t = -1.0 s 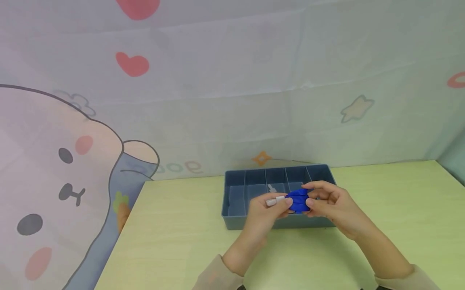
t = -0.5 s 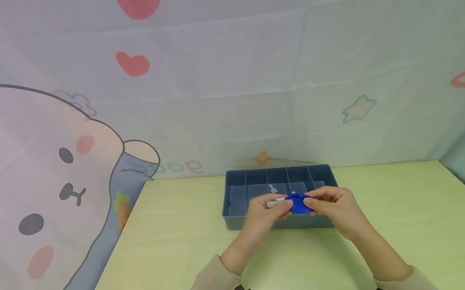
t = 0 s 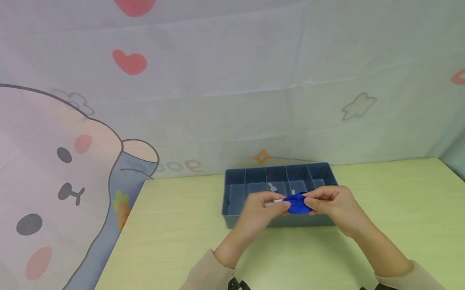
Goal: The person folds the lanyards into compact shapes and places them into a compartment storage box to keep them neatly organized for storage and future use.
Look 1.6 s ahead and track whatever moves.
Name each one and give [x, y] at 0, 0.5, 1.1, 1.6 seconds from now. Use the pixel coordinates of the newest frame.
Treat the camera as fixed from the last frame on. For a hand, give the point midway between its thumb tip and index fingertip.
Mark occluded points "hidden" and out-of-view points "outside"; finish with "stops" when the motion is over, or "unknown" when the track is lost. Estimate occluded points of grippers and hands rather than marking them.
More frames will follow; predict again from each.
folded blue lanyard with white clip: [297, 203] [291, 203] [279, 201] [271, 198]
left hand: [284, 199] [279, 199] [269, 196] [261, 194]
right hand: [298, 196] [291, 196] [280, 194] [272, 191]

